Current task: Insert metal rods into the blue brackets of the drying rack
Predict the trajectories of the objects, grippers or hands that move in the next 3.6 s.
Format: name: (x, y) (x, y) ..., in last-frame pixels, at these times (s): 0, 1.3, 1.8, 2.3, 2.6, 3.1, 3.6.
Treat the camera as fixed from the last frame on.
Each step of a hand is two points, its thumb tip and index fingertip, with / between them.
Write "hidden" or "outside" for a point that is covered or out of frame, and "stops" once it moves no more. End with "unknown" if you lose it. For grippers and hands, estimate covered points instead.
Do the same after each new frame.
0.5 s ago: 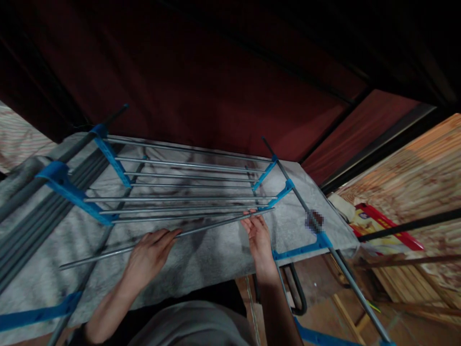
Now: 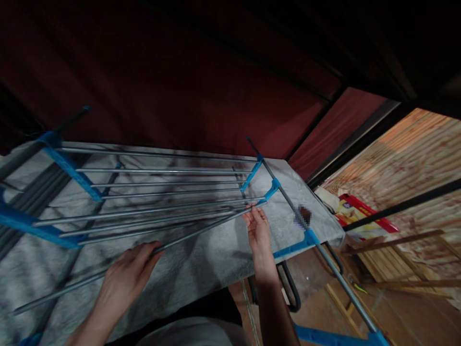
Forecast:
gray metal rod: (166, 247) (187, 250) (191, 251) (192, 252) (192, 250) (197, 248) (179, 253)
left hand: (160, 255)/(160, 247) (182, 255)/(174, 257) (169, 260)/(179, 256) (175, 262)/(177, 261) (166, 262)/(174, 257) (171, 262)/(180, 255) (159, 260)/(172, 251)
right hand: (253, 207)/(256, 209) (268, 221)/(266, 228) (258, 226)/(259, 234) (260, 225)/(260, 234) (261, 228)/(260, 231) (266, 228)/(263, 230) (262, 216)/(258, 227)

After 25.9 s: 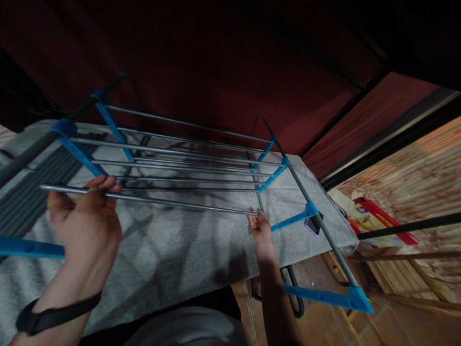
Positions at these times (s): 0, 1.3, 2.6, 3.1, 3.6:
gray metal rod: (173, 204) (190, 202) (200, 214) (205, 214) (207, 213)
left hand: (107, 187)/(77, 184) (182, 209)/(197, 199) (156, 221)/(166, 219) (143, 229)/(154, 220) (134, 232)/(145, 220)
right hand: (258, 213)/(262, 213) (254, 198)/(257, 193) unknown

